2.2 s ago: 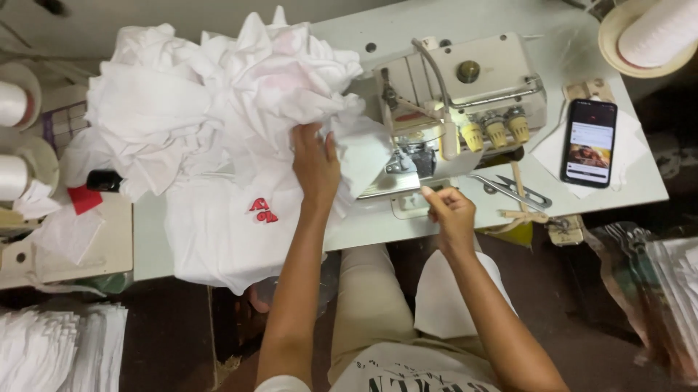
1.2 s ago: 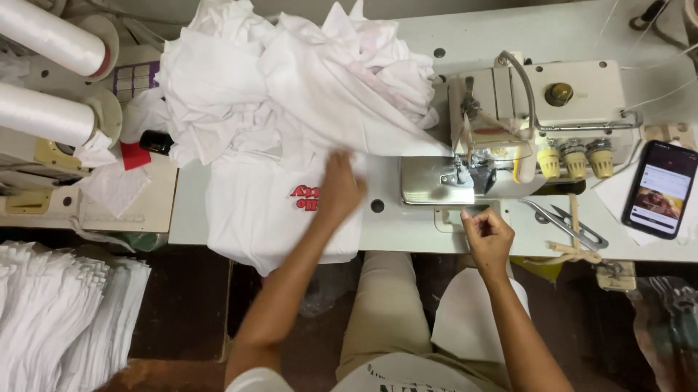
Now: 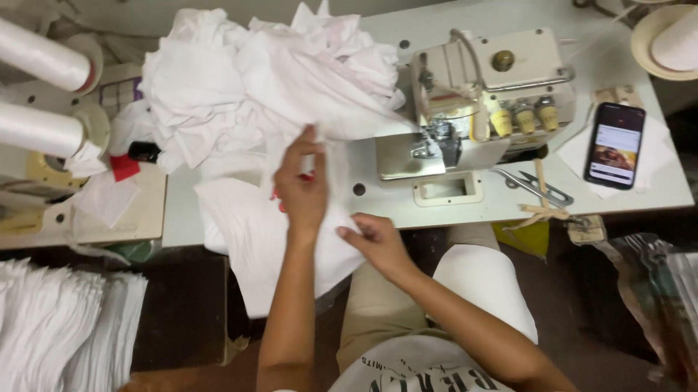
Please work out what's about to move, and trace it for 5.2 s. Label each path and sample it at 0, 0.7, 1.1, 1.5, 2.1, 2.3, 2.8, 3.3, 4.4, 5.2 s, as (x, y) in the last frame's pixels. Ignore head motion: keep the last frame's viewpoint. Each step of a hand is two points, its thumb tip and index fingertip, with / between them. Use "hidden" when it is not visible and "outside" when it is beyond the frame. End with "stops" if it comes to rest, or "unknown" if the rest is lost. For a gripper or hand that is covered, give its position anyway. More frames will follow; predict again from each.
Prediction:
Hello Kitty printed fabric panel: (278, 234) (410, 216) (387, 209) (387, 209) (387, 209) (387, 209) (387, 209) hidden (349, 252) hidden
plain white fabric panel: (485, 285) (485, 285) (485, 285) (489, 270) (496, 276) (501, 275) (511, 262) (421, 229) (427, 276) (408, 193)
left hand: (319, 153)/(321, 154) (415, 162)/(408, 136) (436, 322)/(441, 310) (431, 307)/(438, 301) (434, 311)/(436, 310) (448, 304)/(451, 301) (431, 241)/(434, 236) (417, 142)/(406, 141) (326, 218)/(323, 211) (411, 148)/(403, 139)
right hand: (340, 233)/(340, 233) (452, 239)/(456, 240) (498, 288)/(495, 280) (475, 316)/(472, 307) (454, 335)/(452, 314) (445, 333)/(455, 332) (542, 302)/(534, 294) (456, 232)/(457, 226) (496, 279)/(496, 274) (446, 222)/(457, 202)

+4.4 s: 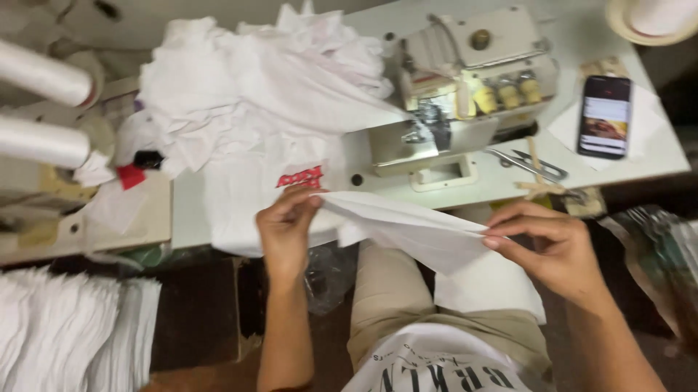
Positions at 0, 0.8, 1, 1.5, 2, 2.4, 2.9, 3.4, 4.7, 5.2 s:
plain white fabric panel: (409, 229) (398, 183) (406, 175) (399, 177) (380, 162) (359, 162) (373, 143) (335, 128) (321, 105) (321, 105)
Hello Kitty printed fabric panel: (267, 194) (267, 194) (267, 194) (267, 194) (267, 194) (267, 194) (267, 194) (267, 194) (278, 202) (283, 218)
left hand: (321, 198)/(317, 191) (403, 132)/(395, 124) (414, 150)/(415, 140) (399, 129)/(397, 118) (336, 155)/(326, 125) (406, 127)/(396, 98) (366, 103)/(356, 92) (306, 111)/(288, 108) (293, 193)/(292, 189) (336, 140)/(335, 138)
right hand: (486, 243)/(486, 238) (442, 202)/(452, 182) (427, 179)/(428, 176) (427, 198)/(433, 192) (423, 185)/(425, 182) (427, 179)/(426, 182) (428, 162)/(429, 172) (436, 165)/(438, 175) (322, 212)/(329, 180) (351, 219)/(350, 211)

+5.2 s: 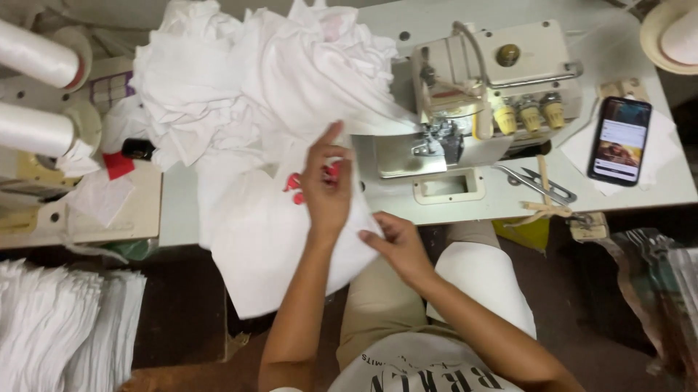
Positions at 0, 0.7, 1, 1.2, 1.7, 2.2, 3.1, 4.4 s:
Hello Kitty printed fabric panel: (284, 229) (380, 198) (386, 201) (386, 201) (386, 201) (386, 201) hidden hidden
plain white fabric panel: (485, 283) (485, 283) (485, 283) (489, 272) (495, 274) (508, 277) (434, 242) (435, 275)
left hand: (348, 155)/(348, 154) (432, 216)/(429, 199) (439, 317)/(439, 312) (434, 312)/(433, 314) (431, 311)/(429, 309) (448, 298)/(450, 295) (419, 137)/(411, 136) (289, 235)/(292, 239)
right hand: (356, 235)/(355, 226) (477, 249)/(482, 240) (497, 290)/(495, 281) (492, 303)/(488, 293) (492, 313)/(488, 303) (465, 323)/(464, 306) (458, 249)/(459, 241) (475, 279)/(483, 278)

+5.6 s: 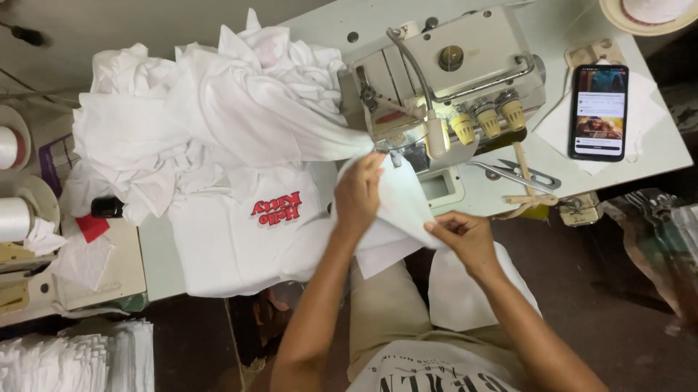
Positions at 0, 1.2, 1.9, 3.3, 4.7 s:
plain white fabric panel: (390, 207) (323, 186) (324, 182) (281, 130) (281, 130)
Hello Kitty printed fabric panel: (249, 231) (249, 231) (249, 231) (253, 240) (330, 229)
left hand: (381, 169)/(378, 158) (368, 131)/(349, 103) (289, 173)/(270, 166) (313, 187)/(302, 190) (399, 183)/(377, 153)
right hand: (425, 227)/(429, 219) (405, 188)/(405, 197) (438, 218)/(439, 226) (338, 242)/(339, 235) (432, 238)/(434, 237)

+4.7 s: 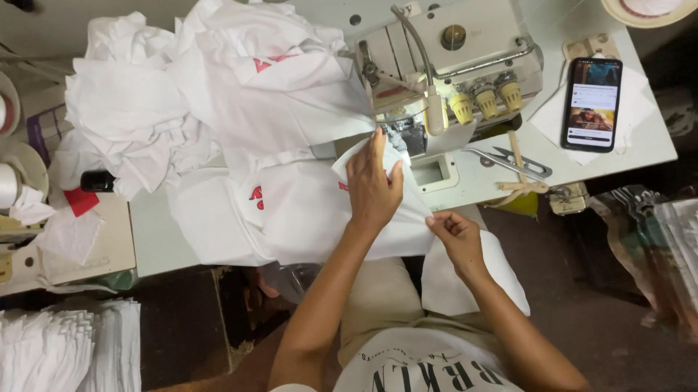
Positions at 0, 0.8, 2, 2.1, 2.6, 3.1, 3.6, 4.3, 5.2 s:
Hello Kitty printed fabric panel: (327, 207) (329, 204) (353, 198) (353, 198) (353, 198) (353, 198) (284, 210) (281, 271) hidden
plain white fabric panel: (458, 281) (458, 281) (480, 266) (481, 265) (479, 267) (376, 252) (381, 213) (391, 360) (349, 297)
left hand: (398, 162)/(379, 130) (402, 166)/(390, 142) (430, 288)/(432, 289) (435, 286)/(441, 287) (414, 237)/(428, 235) (388, 141)/(375, 139) (388, 165)/(385, 165) (260, 249)/(260, 245) (254, 180)/(258, 183)
right hand: (427, 219)/(429, 219) (439, 232)/(439, 226) (449, 324)/(441, 304) (443, 322)/(445, 315) (535, 304)/(527, 288) (420, 240)/(418, 235) (409, 230)/(411, 226) (473, 305)/(468, 296) (450, 306)/(462, 291)

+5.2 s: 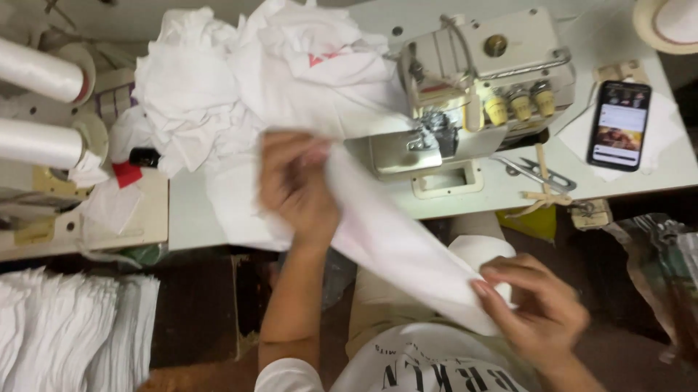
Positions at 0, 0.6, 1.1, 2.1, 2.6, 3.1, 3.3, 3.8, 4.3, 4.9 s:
plain white fabric panel: (398, 240) (392, 193) (421, 196) (354, 180) (353, 145) (368, 144) (355, 153) (329, 100) (315, 92) (315, 92)
Hello Kitty printed fabric panel: (240, 201) (240, 201) (240, 201) (240, 201) (240, 201) (240, 201) (240, 201) (240, 201) (267, 197) (265, 202)
left hand: (311, 150)/(319, 149) (440, 177)/(447, 168) (430, 169)/(428, 151) (417, 174)/(402, 141) (397, 108)/(387, 79) (340, 120)/(314, 110) (323, 144)/(309, 137) (302, 66)/(281, 50) (339, 149)/(343, 149) (234, 133)/(245, 138)
right hand: (473, 286)/(486, 272) (432, 193)/(433, 189) (449, 196)/(451, 192) (429, 210)/(430, 209) (428, 169)/(430, 182) (453, 170)/(454, 187) (447, 170)/(452, 189) (440, 182)/(453, 204) (370, 214)/(380, 225) (300, 218)/(305, 214)

